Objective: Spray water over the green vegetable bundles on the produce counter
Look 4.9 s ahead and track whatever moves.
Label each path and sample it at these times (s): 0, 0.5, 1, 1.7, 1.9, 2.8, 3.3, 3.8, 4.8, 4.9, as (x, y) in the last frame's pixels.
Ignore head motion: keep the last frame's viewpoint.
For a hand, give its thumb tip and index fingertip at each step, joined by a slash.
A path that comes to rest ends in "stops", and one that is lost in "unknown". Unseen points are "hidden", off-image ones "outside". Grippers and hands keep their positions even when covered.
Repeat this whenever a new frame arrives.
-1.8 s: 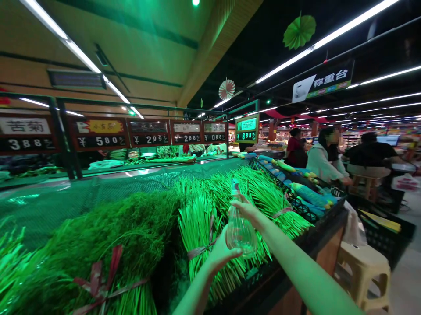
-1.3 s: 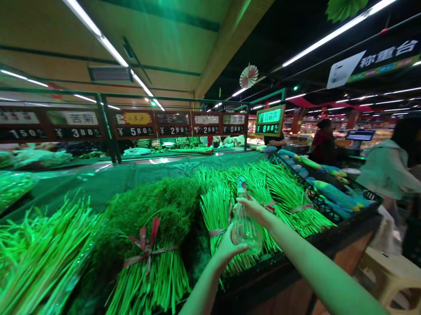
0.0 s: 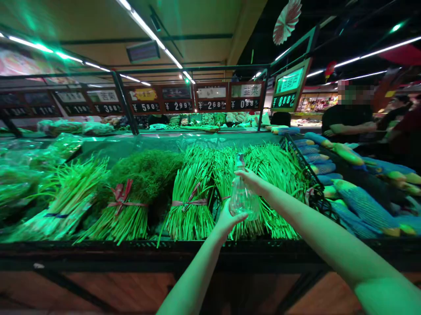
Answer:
clear plastic spray bottle: (243, 194) (240, 192) (222, 190) (236, 180) (242, 183) (249, 185) (223, 182) (204, 183) (213, 182) (213, 182)
left hand: (248, 213)/(241, 197) (250, 212)/(237, 197) (231, 213)/(218, 197) (240, 203)/(232, 186) (244, 203)/(239, 187) (248, 204)/(244, 188) (226, 200)/(221, 187) (211, 202)/(203, 189) (219, 201)/(211, 188) (220, 201)/(212, 188)
right hand: (234, 173)/(236, 172) (229, 174)/(231, 172) (209, 175)/(209, 171) (225, 165)/(228, 164) (231, 166)/(234, 164) (241, 167)/(245, 164) (215, 166)/(219, 165) (195, 169)/(198, 167) (204, 168)/(206, 166) (205, 168)/(207, 165)

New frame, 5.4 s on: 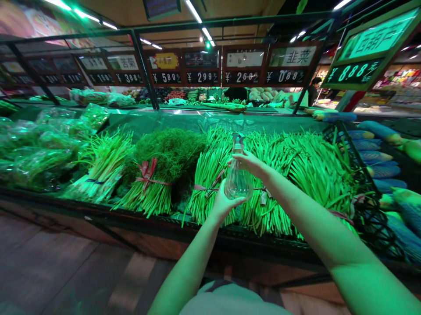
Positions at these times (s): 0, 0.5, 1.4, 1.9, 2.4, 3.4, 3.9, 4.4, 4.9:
clear plastic spray bottle: (239, 173) (239, 173) (242, 180) (244, 181) (249, 182) (271, 186) (285, 188) (270, 187) (247, 191)
left hand: (246, 198)/(234, 180) (248, 198)/(235, 180) (249, 204)/(238, 185) (250, 205)/(239, 184) (255, 206)/(245, 186) (277, 211)/(268, 188) (290, 215)/(281, 189) (275, 212)/(267, 189) (253, 215)/(241, 191)
right hand: (231, 157)/(233, 155) (229, 158)/(232, 154) (233, 160)/(235, 156) (234, 160)/(237, 158) (239, 161)/(242, 159) (263, 162)/(266, 161) (278, 164)/(283, 161) (261, 163)/(265, 161) (238, 166)/(242, 162)

